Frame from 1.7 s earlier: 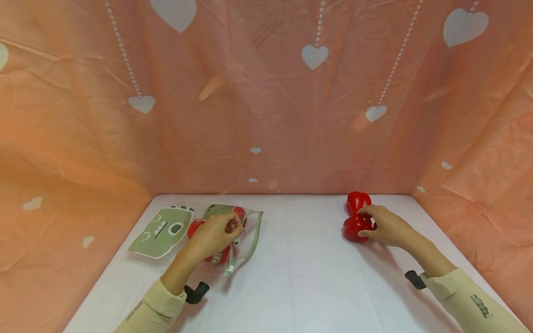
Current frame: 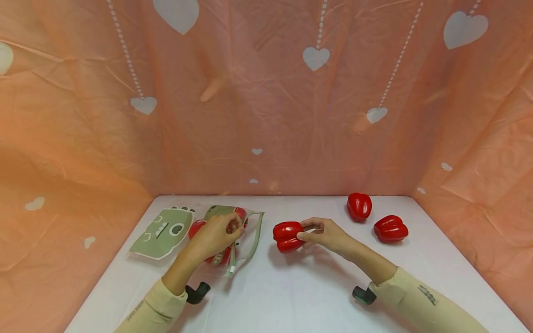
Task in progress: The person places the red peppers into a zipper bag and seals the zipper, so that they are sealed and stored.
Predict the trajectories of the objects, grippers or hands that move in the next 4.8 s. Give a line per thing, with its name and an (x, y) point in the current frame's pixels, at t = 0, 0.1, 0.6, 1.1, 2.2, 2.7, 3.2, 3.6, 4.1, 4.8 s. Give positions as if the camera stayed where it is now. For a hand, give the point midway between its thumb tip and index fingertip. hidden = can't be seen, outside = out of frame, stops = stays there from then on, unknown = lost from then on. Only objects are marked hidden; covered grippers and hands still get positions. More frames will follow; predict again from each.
red bell pepper: (288, 236) (286, 237) (271, 237) (259, 238) (250, 250) (244, 253) (239, 254) (236, 254) (227, 255) hidden
right hand: (295, 232) (292, 233) (277, 234) (265, 236) (256, 247) (249, 250) (246, 252) (244, 250) (240, 252) (246, 251)

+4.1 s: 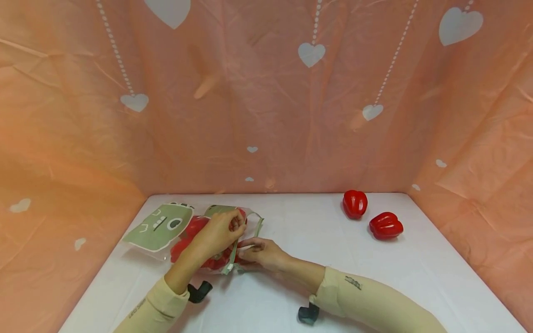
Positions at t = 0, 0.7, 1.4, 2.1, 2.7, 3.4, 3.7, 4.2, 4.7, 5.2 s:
red bell pepper: (386, 226) (386, 226) (386, 226) (386, 226) (386, 226) (386, 226) (386, 227) (387, 227) (385, 228) (368, 230)
right hand: (236, 251) (242, 251) (275, 245) (315, 230) (347, 224) (371, 220) (375, 221) (384, 226) (385, 230) (369, 231)

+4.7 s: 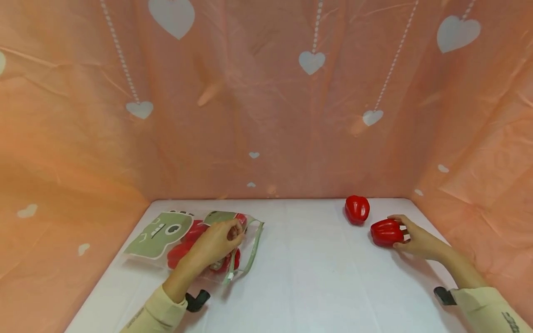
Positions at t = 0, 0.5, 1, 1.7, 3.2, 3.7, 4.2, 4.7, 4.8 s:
red bell pepper: (387, 233) (371, 235) (349, 234) (320, 236) (261, 249) (255, 251) (251, 249) (246, 251) (247, 251)
right hand: (388, 235) (372, 236) (350, 236) (321, 237) (263, 248) (257, 249) (259, 249) (256, 250) (254, 251)

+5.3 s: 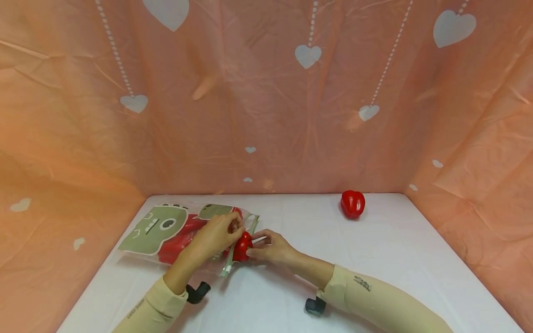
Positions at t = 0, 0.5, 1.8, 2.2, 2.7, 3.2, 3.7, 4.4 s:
red bell pepper: (240, 246) (237, 247) (226, 244) (223, 245) hidden hidden hidden hidden
right hand: (247, 247) (241, 246) (233, 244) (231, 247) (234, 247) (254, 238) (287, 221) (328, 205)

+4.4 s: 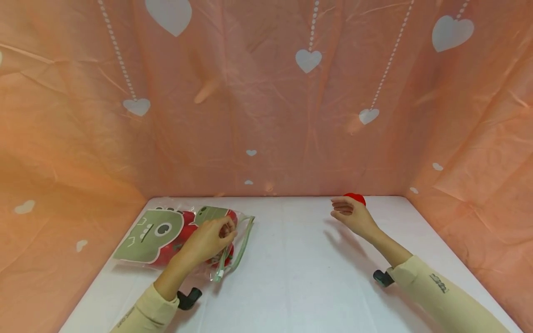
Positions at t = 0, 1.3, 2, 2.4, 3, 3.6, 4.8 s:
red bell pepper: (355, 203) (354, 206) (348, 206) (341, 207) (320, 210) (303, 215) (259, 235)
right hand: (328, 208) (352, 205) (348, 206) (343, 209) (322, 210) (307, 217) (264, 235)

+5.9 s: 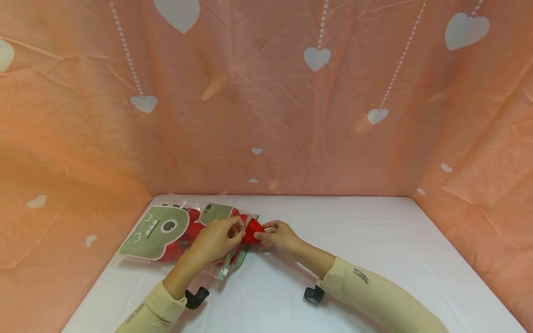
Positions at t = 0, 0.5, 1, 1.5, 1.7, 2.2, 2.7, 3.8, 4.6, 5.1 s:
red bell pepper: (252, 230) (248, 228) (243, 226) (239, 224) (238, 224) (235, 223) (233, 223) stops
left hand: (239, 235) (241, 236) (242, 235) (243, 234) (243, 234) (243, 235) (241, 236) (219, 269) (219, 281) (219, 280)
right hand: (256, 232) (253, 228) (250, 226) (246, 229) (245, 230) (243, 232) (244, 234) (231, 274) (226, 276) (225, 274)

